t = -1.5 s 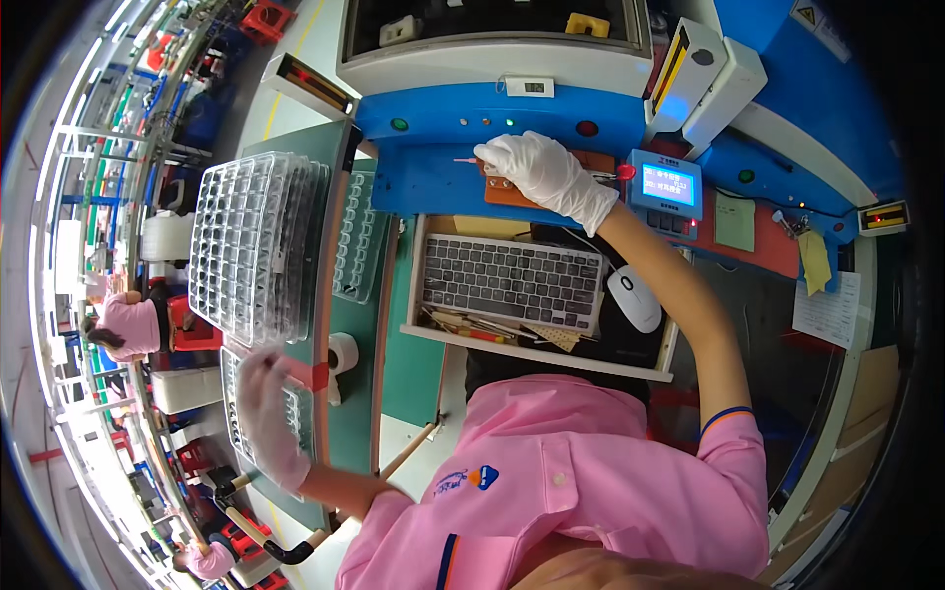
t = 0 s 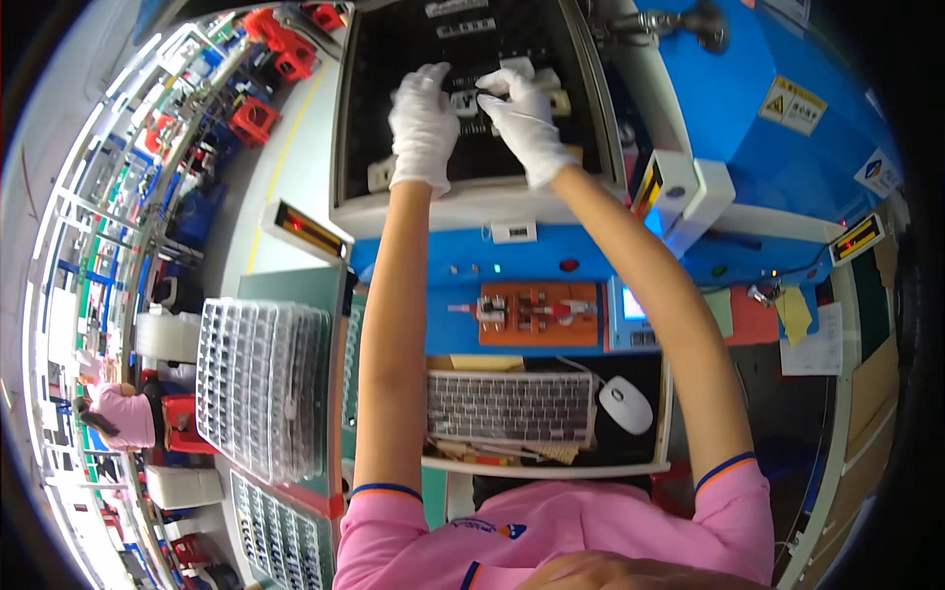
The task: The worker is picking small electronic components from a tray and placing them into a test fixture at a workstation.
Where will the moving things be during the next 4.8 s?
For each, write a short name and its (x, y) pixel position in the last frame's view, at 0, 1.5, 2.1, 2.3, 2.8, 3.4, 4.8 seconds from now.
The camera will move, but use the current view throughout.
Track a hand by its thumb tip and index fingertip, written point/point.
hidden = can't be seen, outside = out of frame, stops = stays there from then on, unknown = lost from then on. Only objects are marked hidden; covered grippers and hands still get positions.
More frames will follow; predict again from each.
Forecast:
small black component: (444, 80) (442, 256) (252, 308) (204, 311) (237, 289) hidden hidden
red-handled toggle clamp lever: (577, 308) (577, 308) (550, 326) (547, 326) (545, 325) (539, 311) (558, 306)
left hand: (442, 92)/(447, 64) (465, 247)/(463, 237) (271, 312)/(256, 300) (208, 312)/(202, 307) (230, 293)/(236, 281) (262, 527)/(258, 527) (294, 556)/(278, 539)
right hand: (476, 97)/(477, 81) (574, 262)/(572, 239) (572, 305)/(561, 298) (569, 306)/(555, 302) (570, 314)/(555, 310) (561, 302)/(547, 296) (580, 303)/(559, 297)

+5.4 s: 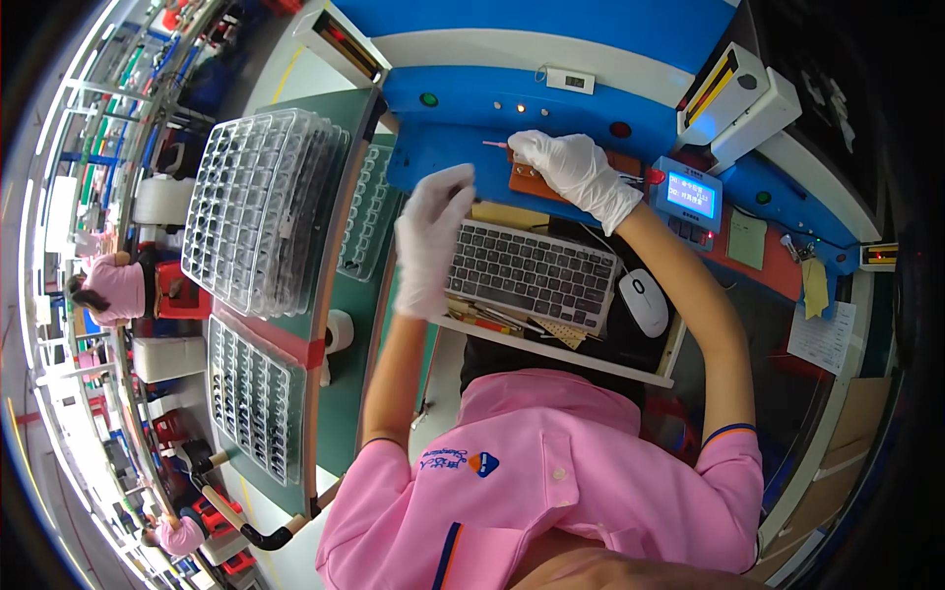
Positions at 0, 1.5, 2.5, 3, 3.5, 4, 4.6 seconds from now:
small black component: (521, 150) hidden (808, 87) (807, 88) (805, 89) hidden hidden
small black component: (475, 196) (524, 151) stops
small black component: hidden hidden (851, 147) (825, 168) (786, 195) (727, 232) (222, 133)
left hand: (470, 191)/(465, 167) (796, 273)/(850, 241) (851, 160)/(848, 143) (730, 229)/(737, 208) (708, 215)/(735, 200) (737, 258)/(723, 254) (213, 129)/(214, 126)

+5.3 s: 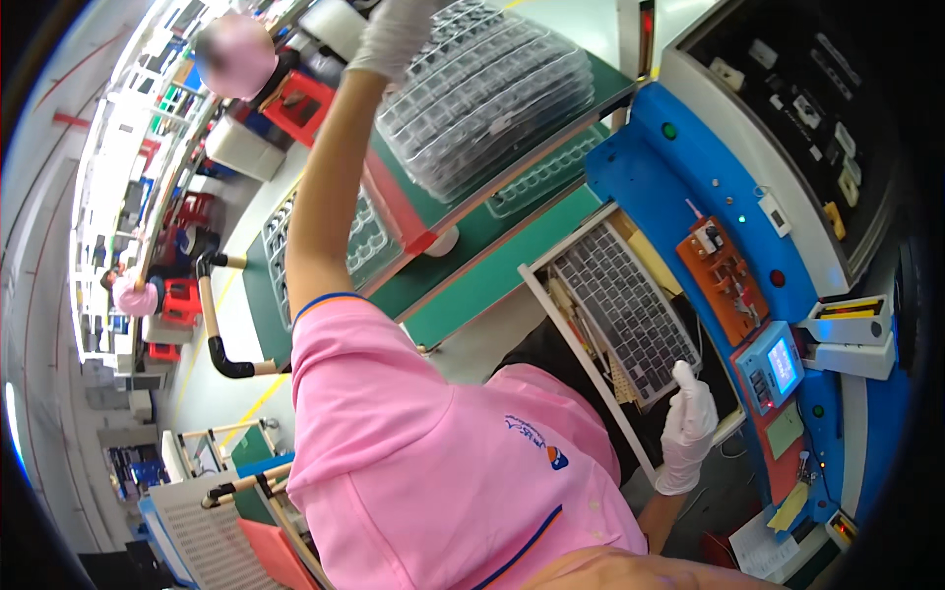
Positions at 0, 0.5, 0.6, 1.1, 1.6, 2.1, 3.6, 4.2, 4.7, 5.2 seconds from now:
small black component: (806, 111) hidden hidden hidden hidden hidden (804, 105) (730, 177) (711, 176) (720, 166)
small black component: (709, 236) (709, 236) (709, 236) (709, 236) (702, 229) (785, 326) (819, 116) (800, 107) (813, 110) (813, 110)
small black component: hidden hidden hidden (282, 161) (658, 201) (708, 234) stops
red-handled toggle clamp lever: (746, 302) (753, 308) (755, 309) (763, 316) (777, 309) stops
left hand: (432, 6)/outside (286, 213)/(277, 216) (287, 209)/(280, 210) (289, 170)/(293, 143) (658, 210)/(667, 194) (706, 239)/(716, 225) (803, 111)/(813, 107) (725, 187)/(731, 182) (711, 190)/(718, 184) (716, 175)/(728, 170)
right hand: (681, 396)/(681, 366) (736, 297)/(734, 270) (728, 290)/(729, 264) (753, 314)/(759, 302) (705, 241)/(702, 219) (777, 331)/(791, 313) (812, 108)/(819, 108) (799, 105)/(798, 107) (766, 265)/(784, 269) (771, 273)/(779, 263)

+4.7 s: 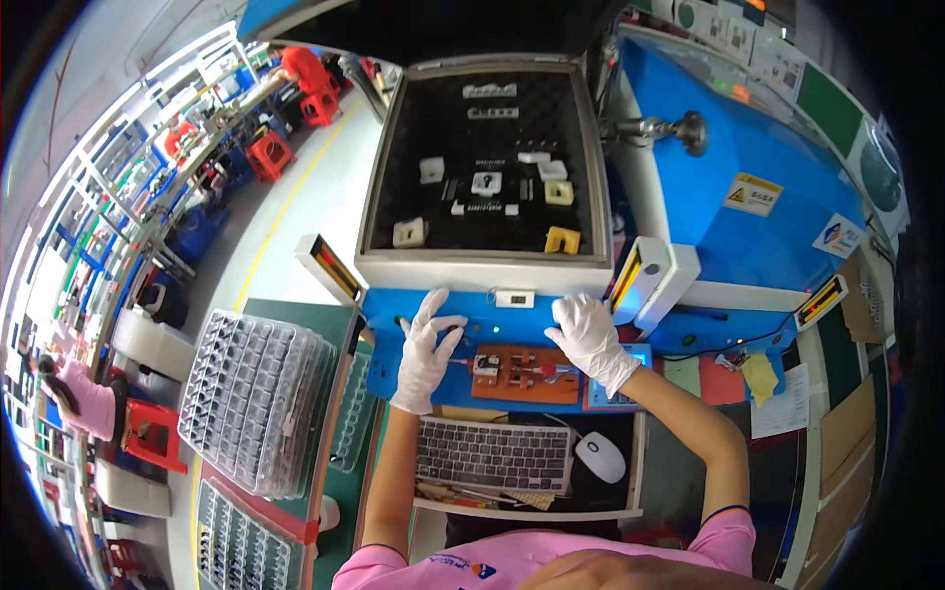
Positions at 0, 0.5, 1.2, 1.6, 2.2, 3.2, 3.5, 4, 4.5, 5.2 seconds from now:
small black component: (450, 327) (444, 322) (248, 320) hidden hidden hidden hidden hidden hidden hidden
small black component: hidden hidden hidden hidden hidden hidden hidden hidden (729, 223) (717, 185)
small black component: (486, 363) (486, 363) (486, 363) (486, 363) (486, 363) (486, 363) (482, 359) (575, 367) (666, 273) (731, 185)
small black component: hidden hidden hidden hidden hidden (252, 481) (468, 380) (479, 361) stops
red-handled toggle clamp lever: (554, 372) (554, 372) (560, 368) (556, 361) (540, 369) (585, 363) (585, 363) (575, 372) (565, 372) (550, 373)
left hand: (461, 333)/(462, 323) (448, 329)/(454, 315) (241, 317)/(242, 306) (229, 334)/(238, 308) (236, 559)/(229, 560) (256, 493)/(252, 475) (475, 385)/(473, 368) (486, 362)/(483, 348) (594, 393)/(623, 369) (715, 213)/(712, 202)
right hand: (546, 328)/(559, 316) (556, 327)/(553, 316) (570, 359)/(564, 353) (568, 357)/(562, 349) (548, 374)/(530, 362) (503, 356)/(481, 344) (488, 364)/(479, 352) (580, 369)/(568, 356) (634, 350)/(630, 328) (727, 185)/(729, 177)

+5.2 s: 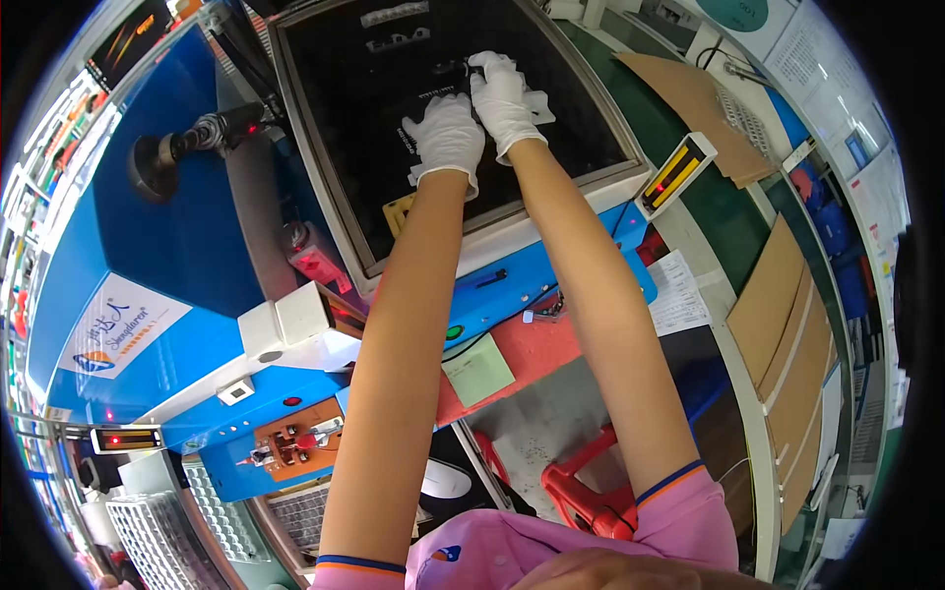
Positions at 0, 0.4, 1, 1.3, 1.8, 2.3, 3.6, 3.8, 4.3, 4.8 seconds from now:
small black component: (396, 103) (405, 77) hidden hidden hidden (240, 517) hidden hidden hidden hidden
small black component: (475, 71) (441, 92) (447, 106) (451, 115) (451, 115) hidden hidden hidden hidden hidden
left hand: (467, 117)/(462, 104) (413, 75)/(411, 59) (454, 367)/(451, 343) (450, 370)/(454, 342) (469, 360)/(468, 342) (246, 526)/(240, 509) outside/(126, 574) unknown
right hand: (472, 74)/(472, 61) (445, 97)/(443, 86) (479, 102)/(462, 85) (573, 147)/(598, 87) (604, 242)/(630, 209) (438, 503)/(411, 463) (414, 531)/(375, 502) (355, 496)/(307, 472) (313, 457)/(263, 453) (317, 435)/(290, 428)

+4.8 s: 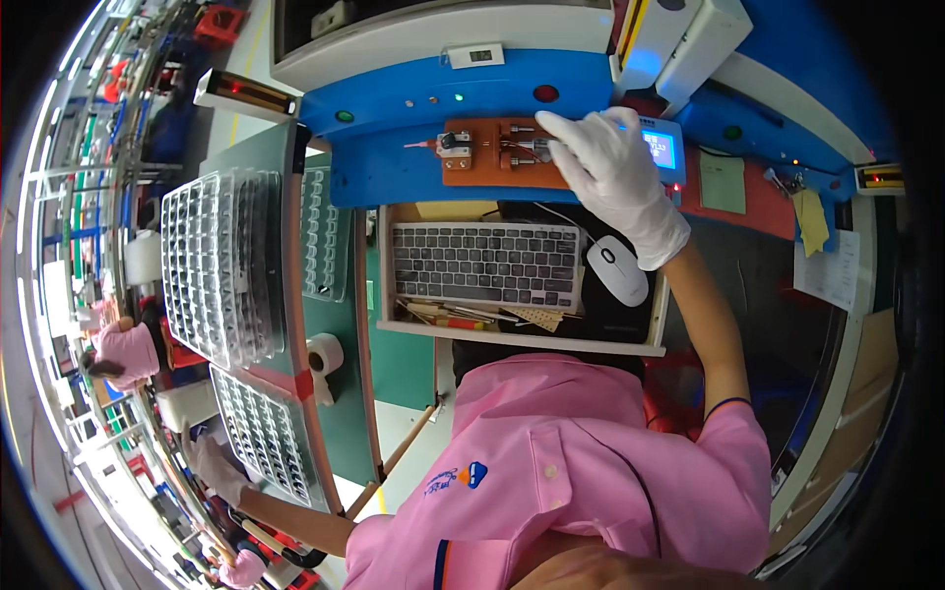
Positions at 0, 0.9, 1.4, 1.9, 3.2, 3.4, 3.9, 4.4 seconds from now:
small black component: hidden hidden hidden hidden outside outside (417, 92) (320, 143)
small black component: (455, 143) (451, 138) (598, 151) (519, 135) outside stops
small black component: (193, 434) hidden hidden (457, 134) (458, 142) stops
red-handled toggle clamp lever: (554, 149) (577, 147) (594, 144) hidden (559, 155) (559, 155) (559, 155) (568, 138)
left hand: (198, 439)/(185, 423) (473, 136)/(469, 111) (476, 139)/(473, 116) (464, 133)/(447, 92) outside outside (411, 87)/(414, 86) (317, 155)/(316, 131)
right hand: (565, 142)/(548, 113) (563, 147)/(545, 120) (607, 172)/(596, 146) (517, 140)/(502, 115) outside outside (558, 95)/(558, 72) (564, 122)/(563, 112)

